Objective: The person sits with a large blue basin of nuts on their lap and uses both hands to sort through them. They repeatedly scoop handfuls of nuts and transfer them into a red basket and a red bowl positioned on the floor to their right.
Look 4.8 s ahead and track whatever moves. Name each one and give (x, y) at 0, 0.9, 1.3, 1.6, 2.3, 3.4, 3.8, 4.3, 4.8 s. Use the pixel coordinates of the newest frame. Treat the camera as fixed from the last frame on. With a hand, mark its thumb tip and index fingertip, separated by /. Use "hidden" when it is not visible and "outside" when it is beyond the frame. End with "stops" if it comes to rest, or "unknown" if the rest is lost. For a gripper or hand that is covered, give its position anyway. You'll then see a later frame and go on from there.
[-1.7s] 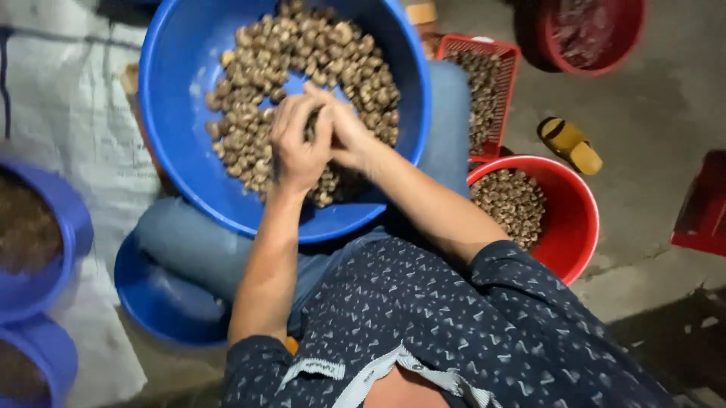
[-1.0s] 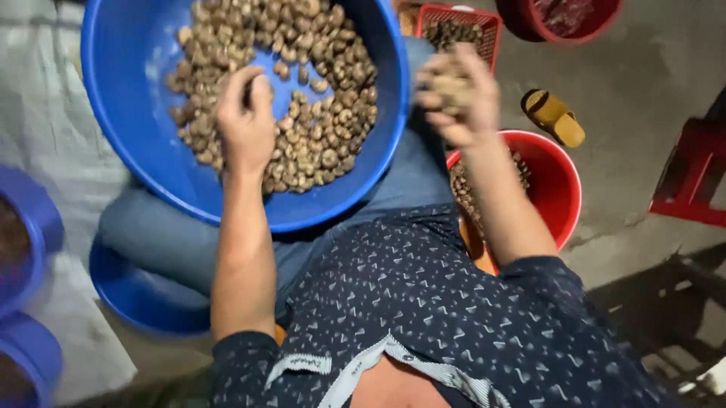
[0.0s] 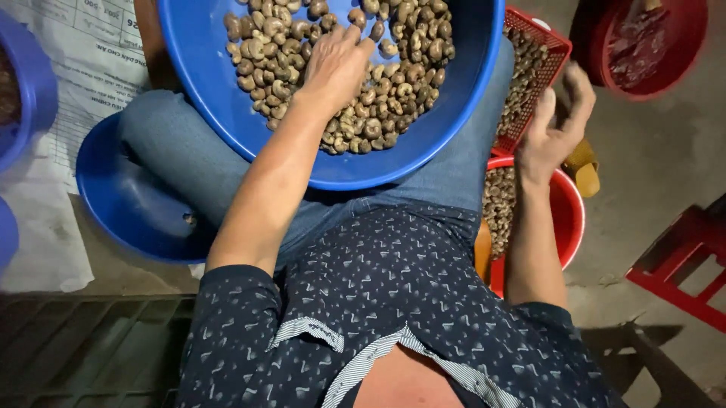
left hand: (356, 58)/(360, 52) (320, 6)/(338, 2) (348, 46)/(349, 33) (342, 46)/(342, 43) (350, 50)/(350, 53) (355, 75)/(350, 103) (341, 86)/(341, 74) (369, 66)/(366, 61) (337, 23)/(345, 12)
right hand: (544, 94)/(567, 73) (367, 89)/(357, 52) (399, 45)/(390, 29) (376, 41)/(379, 22) outside (405, 24)/(412, 12) (382, 46)/(379, 17) outside/(412, 16) (384, 58)/(395, 41)

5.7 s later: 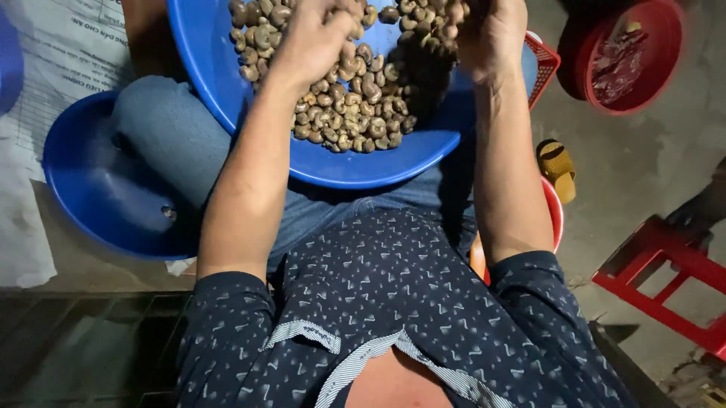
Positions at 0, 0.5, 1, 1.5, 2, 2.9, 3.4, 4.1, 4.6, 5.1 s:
large blue basin of nuts: (343, 31) (343, 31) (346, 26) (395, 14) (383, 15) (343, 33) stops
left hand: (350, 23)/(360, 20) (356, 48)/(358, 37) (370, 33)/(371, 28) (400, 2)/(397, 4) outside (363, 26)/(360, 1) (354, 28)/(360, 19) (364, 29)/(368, 19) (367, 32)/(370, 25) outside
right hand: outside (416, 15)/(418, 2) (484, 9)/outside (508, 25)/(506, 14) (478, 21)/(484, 7) outside/(399, 9) outside (414, 6)/(413, 4) unknown

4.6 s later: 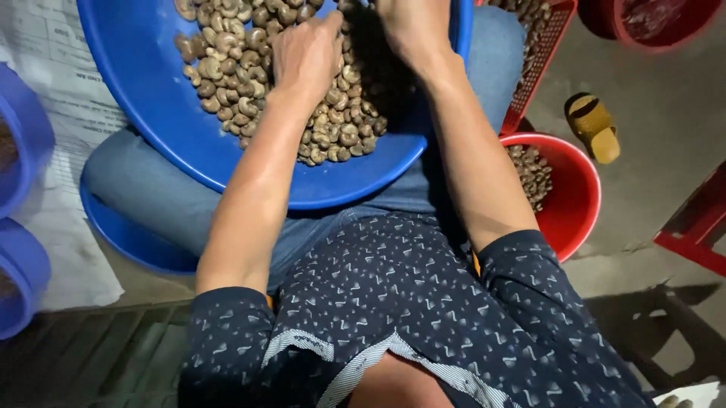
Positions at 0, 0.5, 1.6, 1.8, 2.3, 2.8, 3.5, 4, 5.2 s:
handful of cashew nuts: hidden hidden hidden hidden (362, 40) (324, 72) (486, 45) (525, 175) hidden
left hand: (331, 37)/(332, 29) (275, 2)/(283, 8) (311, 39)/(312, 63) (307, 51)/(310, 61) (324, 80)/(311, 83) (327, 50)/(319, 31) (274, 112)/(281, 110) (342, 66)/(356, 49) (248, 1)/outside

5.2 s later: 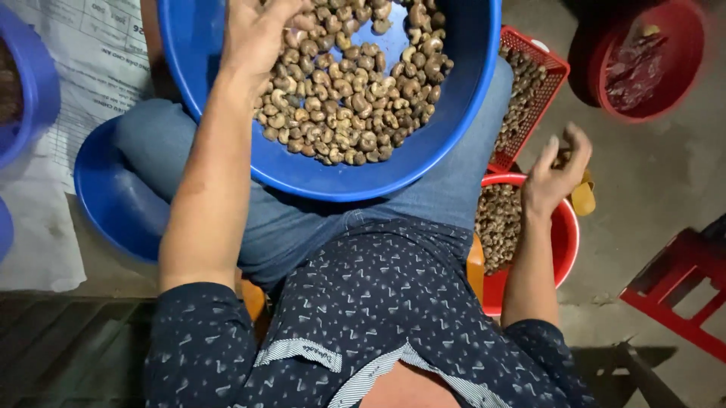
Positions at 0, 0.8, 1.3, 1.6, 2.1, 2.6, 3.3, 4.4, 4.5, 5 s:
handful of cashew nuts: hidden hidden hidden hidden hidden (381, 16) hidden (364, 13) (375, 15) (391, 36)
left hand: outside (291, 6)/outside (324, 42)/(324, 22) (326, 41)/(328, 38) (308, 31)/(307, 14) (323, 50)/(320, 46) (320, 47)/(317, 52) (287, 4)/(295, 12) (280, 2)/(292, 10) (282, 16)/outside
right hand: (550, 144)/(567, 130) (345, 76)/(353, 24) (366, 75)/(360, 60) (363, 46)/(360, 34) (334, 29)/(332, 6) outside (336, 27)/(343, 21) outside (385, 1)/outside outside/(375, 0)

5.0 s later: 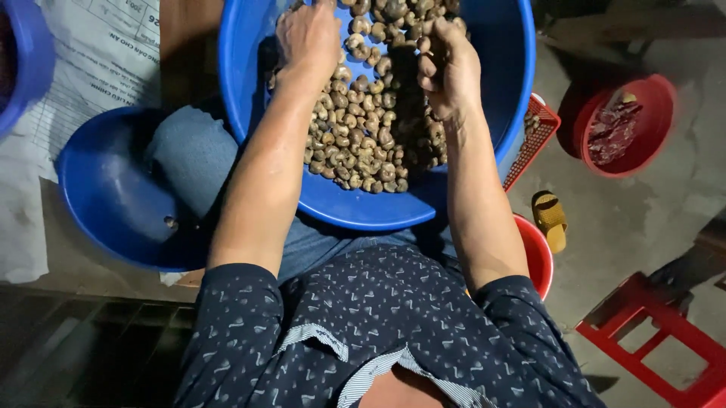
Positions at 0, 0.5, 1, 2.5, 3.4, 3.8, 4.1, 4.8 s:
handful of cashew nuts: (437, 61) hidden hidden hidden (437, 46) (451, 50) hidden hidden
left hand: (328, 24)/(325, 8) outside/(329, 12) outside/(325, 8) (335, 81)/(326, 66) (355, 54)/(359, 27) (387, 5)/(389, 27) outside/(381, 23) outside/(367, 1)
right hand: (444, 22)/(429, 27) (380, 50)/(376, 41) (341, 55)/(342, 43) (410, 28)/(409, 30) (441, 16)/(432, 28) (461, 7)/(453, 24) (433, 21)/(440, 12) (401, 23)/(413, 13)

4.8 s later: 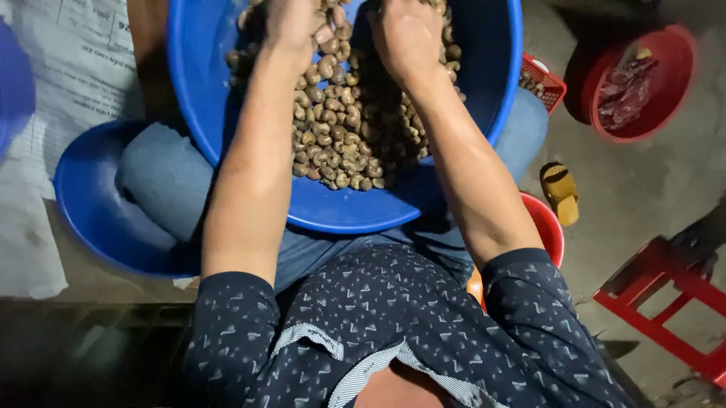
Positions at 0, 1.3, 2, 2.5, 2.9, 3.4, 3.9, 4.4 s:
handful of cashew nuts: hidden (446, 31) hidden hidden hidden (350, 75) (392, 61) (594, 120)
left hand: outside (359, 9)/(360, 16) outside (335, 3)/(337, 13) (342, 10)/(340, 3) (361, 16)/(359, 12) (385, 51)/(398, 25) (410, 76)/(420, 65)
right hand: (376, 13)/(387, 1) outside outside outside outside (351, 26)/(327, 40) (401, 18)/(374, 39) (630, 109)/(603, 99)

